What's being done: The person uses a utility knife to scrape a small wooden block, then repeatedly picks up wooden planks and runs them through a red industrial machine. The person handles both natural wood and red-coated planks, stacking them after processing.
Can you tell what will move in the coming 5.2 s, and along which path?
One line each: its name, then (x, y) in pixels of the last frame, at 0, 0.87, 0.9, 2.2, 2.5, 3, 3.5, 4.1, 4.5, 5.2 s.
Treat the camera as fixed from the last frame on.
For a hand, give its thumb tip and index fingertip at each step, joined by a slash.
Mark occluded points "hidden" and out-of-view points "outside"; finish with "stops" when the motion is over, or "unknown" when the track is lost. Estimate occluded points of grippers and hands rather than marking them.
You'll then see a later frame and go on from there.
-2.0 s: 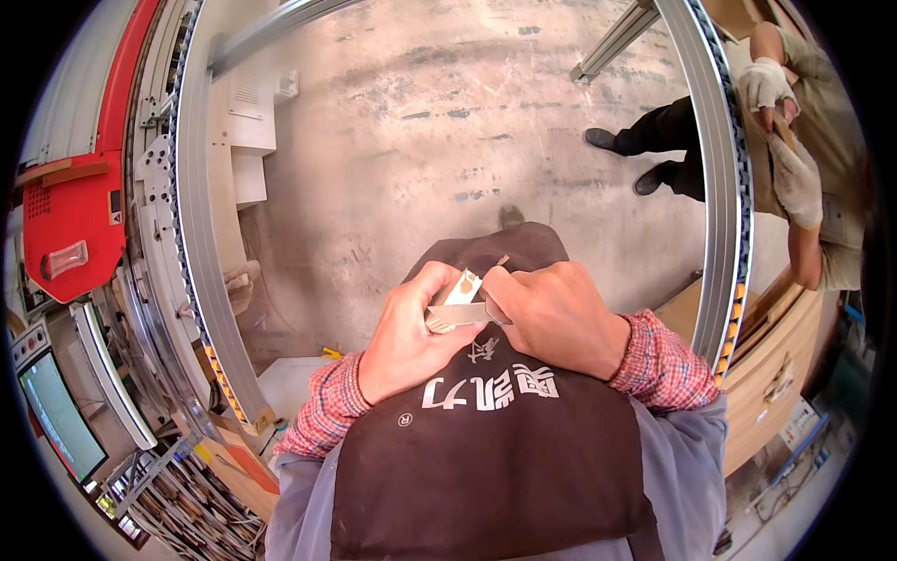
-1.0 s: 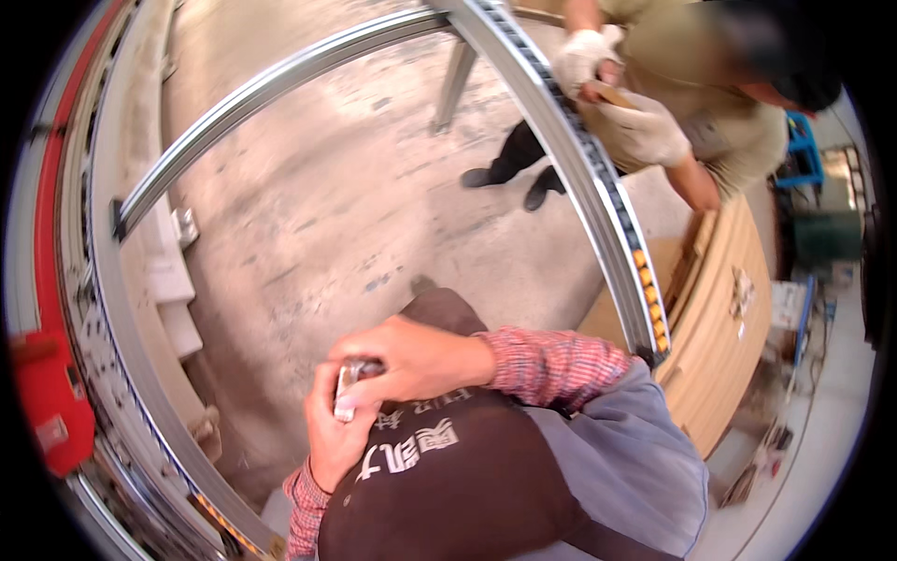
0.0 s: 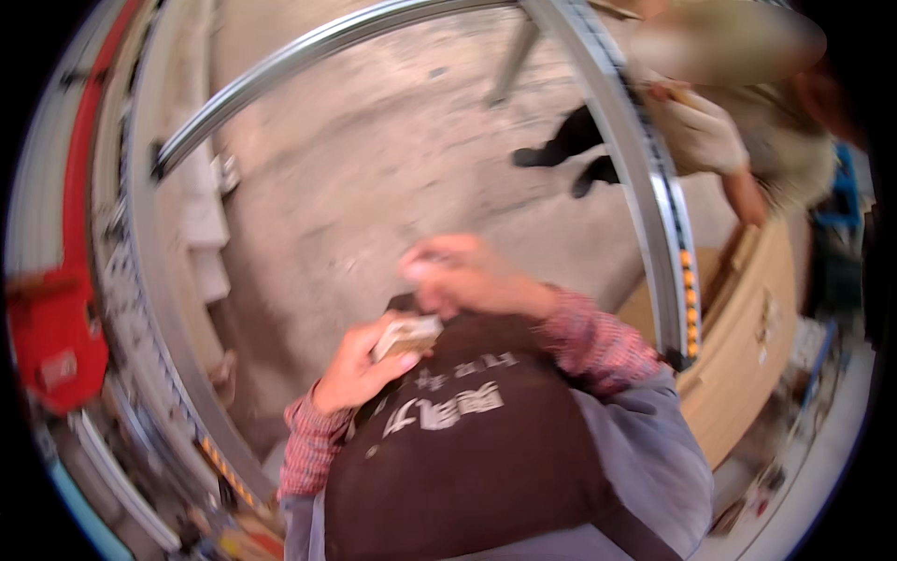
utility knife: (432, 262) (454, 361) (454, 362) (465, 374) (462, 371) (455, 362) (482, 275) (456, 361) stops
short wooden plank with label: (408, 338) (413, 347) (413, 348) (417, 364) (414, 361) (404, 362) (400, 367) (409, 358) (407, 360) (413, 384)
left hand: (421, 356)/(431, 326) (423, 375)/(421, 336) (424, 376)/(421, 337) (430, 396)/(427, 347) (428, 391)/(420, 344) (418, 389)/(408, 346) (410, 396)/(405, 347) (419, 384)/(414, 343) (422, 385)/(413, 345) (422, 412)/(417, 367)
right hand: (417, 271)/(407, 276) (453, 386)/(476, 351) (454, 386)/(477, 352) (464, 391)/(483, 355) (460, 390)/(487, 354) (450, 380)/(483, 345) (467, 292)/(488, 278) (453, 377)/(475, 339) (444, 379)/(473, 344) (449, 285)/(470, 274)

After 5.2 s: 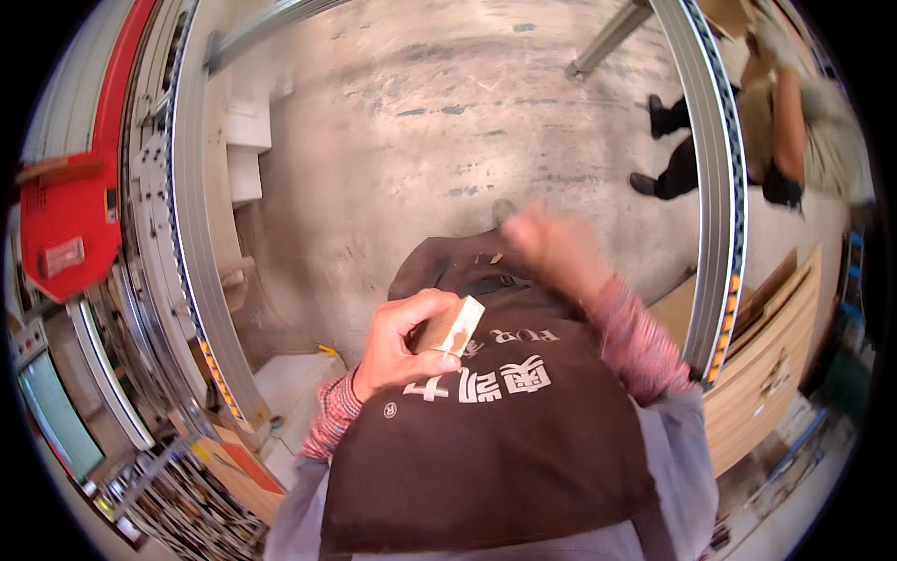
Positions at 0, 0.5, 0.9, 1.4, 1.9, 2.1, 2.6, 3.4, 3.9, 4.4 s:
utility knife: (502, 309) (504, 308) (504, 303) (528, 260) (518, 301) (514, 299) (546, 242) (491, 242) (488, 247) (527, 253)
short wooden plank with label: (451, 328) (451, 298) (456, 299) (463, 300) (471, 294) (468, 293) (473, 292) (434, 253) (436, 258) (467, 252)
left hand: (455, 360)/(459, 311) (460, 323)/(461, 287) (469, 324)/(468, 283) (469, 328)/(470, 289) (480, 321)/(479, 282) (478, 320)/(478, 281) (476, 307)/(478, 280) (446, 255)/(447, 232) (454, 265)/(446, 252) (484, 273)/(477, 248)
right hand: (507, 233)/(530, 228) (497, 327)/(526, 296) (493, 324)/(522, 291) (534, 275)/(548, 271) (512, 322)/(544, 292) (510, 317)/(540, 290) (522, 264)/(528, 243) (495, 271)/(509, 255) (489, 273)/(513, 267) (515, 272)/(521, 258)

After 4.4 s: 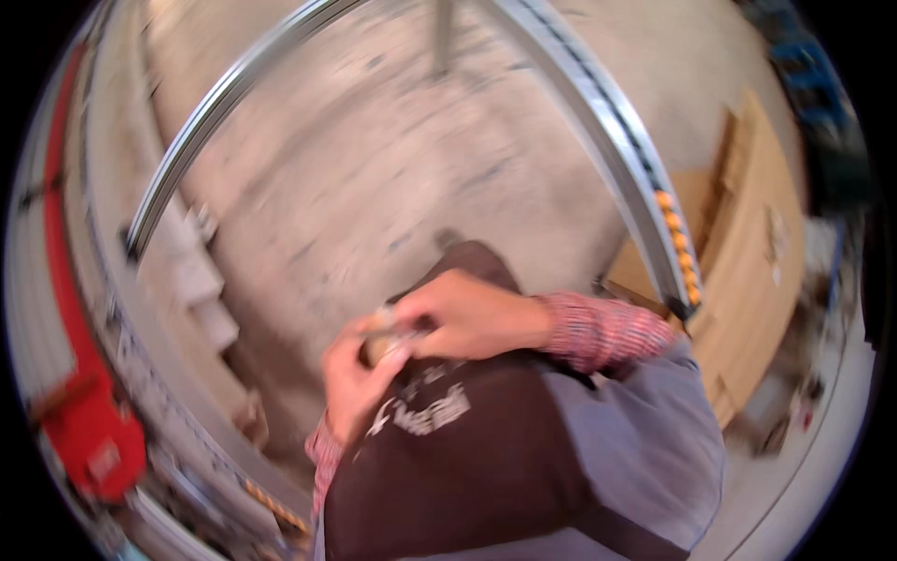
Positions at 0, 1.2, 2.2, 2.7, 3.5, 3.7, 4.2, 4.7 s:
utility knife: (412, 327) (410, 363) (410, 364) (398, 342) (291, 426) (287, 457) (317, 489) (328, 550)
short wooden plank with label: (380, 341) (373, 364) (384, 365) (389, 377) (353, 436) (338, 491) outside outside
left hand: (400, 352)/(388, 330) (377, 391)/(382, 337) (398, 392)/(385, 347) (410, 394)/(386, 357) (366, 443)/(341, 418) (345, 501)/(318, 476) outside/(377, 560) outside
right hand: (407, 352)/(412, 332) (423, 389)/(435, 347) (419, 381)/(435, 345) (409, 347)/(428, 326) (313, 424)/(318, 412) (307, 446)/(313, 440) (309, 484)/(328, 481) (325, 556)/(335, 545)

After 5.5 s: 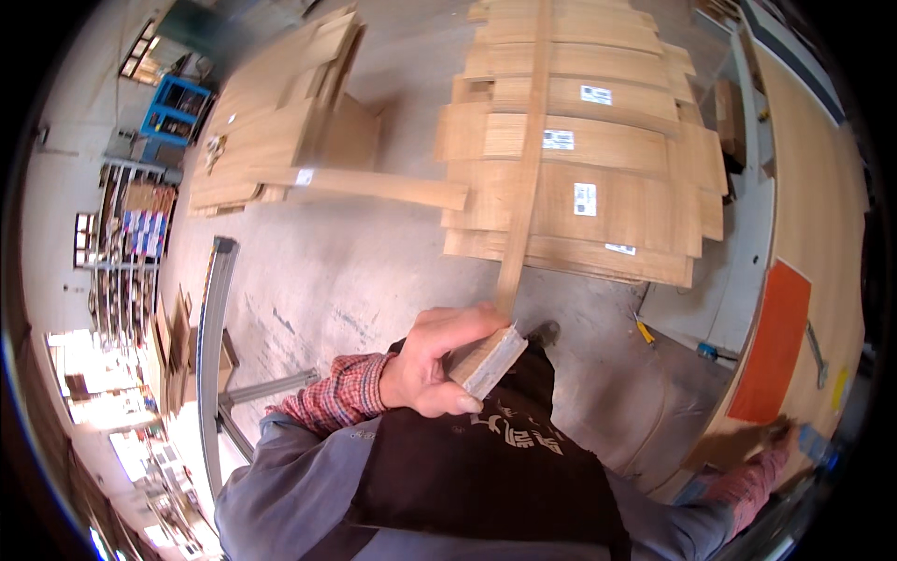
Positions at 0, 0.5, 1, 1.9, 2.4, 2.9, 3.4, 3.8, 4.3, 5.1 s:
utility knife: (738, 451) (787, 427) stops
short wooden plank with label: (484, 360) (322, 217) (373, 192) (434, 199) (417, 192) (391, 199) (418, 224) (405, 348) (359, 527) (323, 550)
medium wooden plank with label: (350, 184) (350, 184) (350, 184) hidden hidden (321, 176) (359, 203) (316, 289) (376, 450) (294, 528)
long narrow wooden strip: (531, 147) (531, 147) (531, 147) (531, 147) (531, 147) (531, 147) (531, 147) (531, 147) (540, 126) outside
left hand: (476, 409)/(510, 329) (411, 243)/(396, 208) (472, 215)/(470, 187) (464, 196)/(466, 192) (475, 192)/(462, 188) (478, 188)/(472, 177) (350, 215)/(370, 215) (343, 302)/(376, 286) (535, 198)/(572, 194) unknown
right hand: (793, 417)/(789, 416) (832, 358)/(836, 346) (421, 269)/(426, 263) (393, 216)/(399, 212) (402, 199)/(405, 192) (405, 188)/(408, 182) (396, 211)/(402, 204) (432, 401)/(442, 338) outside (321, 553)/(349, 554)

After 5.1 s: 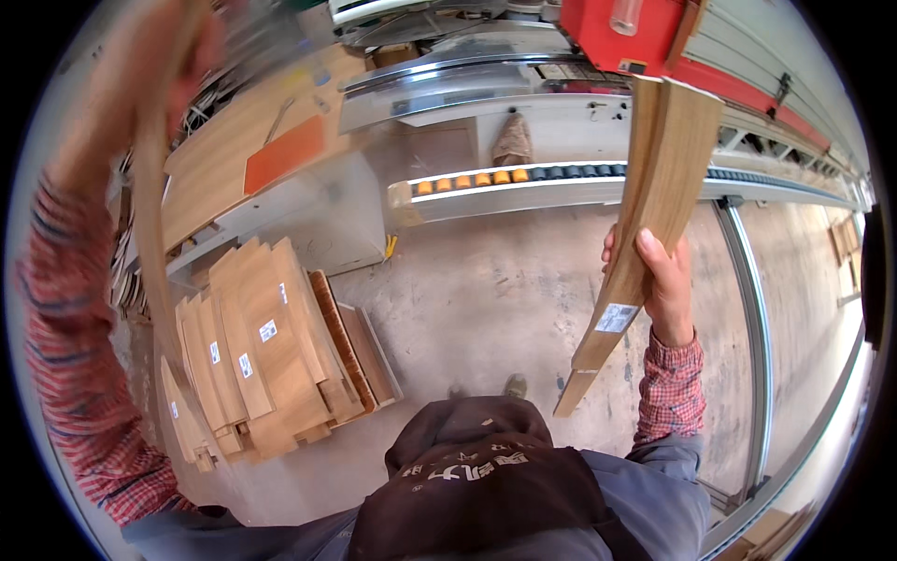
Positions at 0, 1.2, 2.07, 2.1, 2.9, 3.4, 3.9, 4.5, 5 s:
short wooden plank with label: (650, 238) (726, 244) (631, 224) (625, 215) (572, 139) (542, 129) (526, 136) (521, 133) (514, 137)
medium wooden plank with label: (611, 280) (724, 335) (626, 239) (620, 229) (608, 190) (594, 194) (562, 202) (562, 203) (543, 151)
long narrow wooden strip: (150, 196) (384, 149) (444, 252) (445, 249) (497, 200) (525, 203) (528, 213) (538, 181) (533, 154)
left hand: outside/(231, 8) outside/(299, 19) (401, 87)/(412, 108) (410, 89)/(420, 110) (461, 113)/(467, 129) (490, 108)/(503, 121) (501, 108)/(526, 111) (516, 108)/(519, 108) (511, 117)/(514, 117)
right hand: (641, 231)/(622, 219) (728, 231)/(711, 227) (615, 201)/(605, 203) (607, 194)/(597, 197) (547, 113)/(547, 132) (495, 82)/(496, 97) (503, 84)/(521, 108) (505, 85)/(524, 105) (528, 105)/(545, 106)

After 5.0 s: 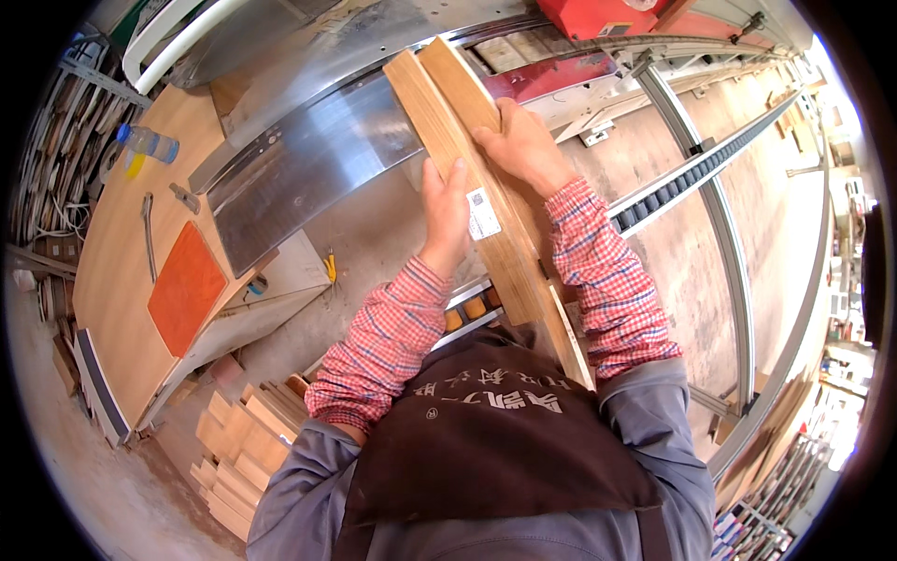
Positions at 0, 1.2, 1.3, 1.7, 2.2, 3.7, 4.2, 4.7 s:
short wooden plank with label: (469, 189) (462, 188) (466, 184) (473, 173) (482, 169) (482, 163) (484, 171) (476, 169)
medium wooden plank with label: (513, 196) (530, 204) (530, 202) (540, 197) (545, 182) (541, 174) (541, 179) (537, 169)
long narrow wooden strip: (530, 266) (495, 199) (496, 197) (507, 195) (517, 183) stops
left hand: (458, 160)/(458, 150) (455, 164)/(452, 155) (457, 156)/(456, 148) (464, 145)/(480, 148) (471, 142)/(485, 143) (492, 143)/(490, 141) (492, 146)/(494, 146) (485, 152)/(489, 153)
right hand: (477, 128)/(496, 115) (494, 149)/(489, 147) (494, 147)/(490, 145) (498, 142)/(492, 144) (503, 132)/(500, 135) (496, 121)/(497, 134) (516, 150)/(512, 161) (513, 151)/(502, 148)

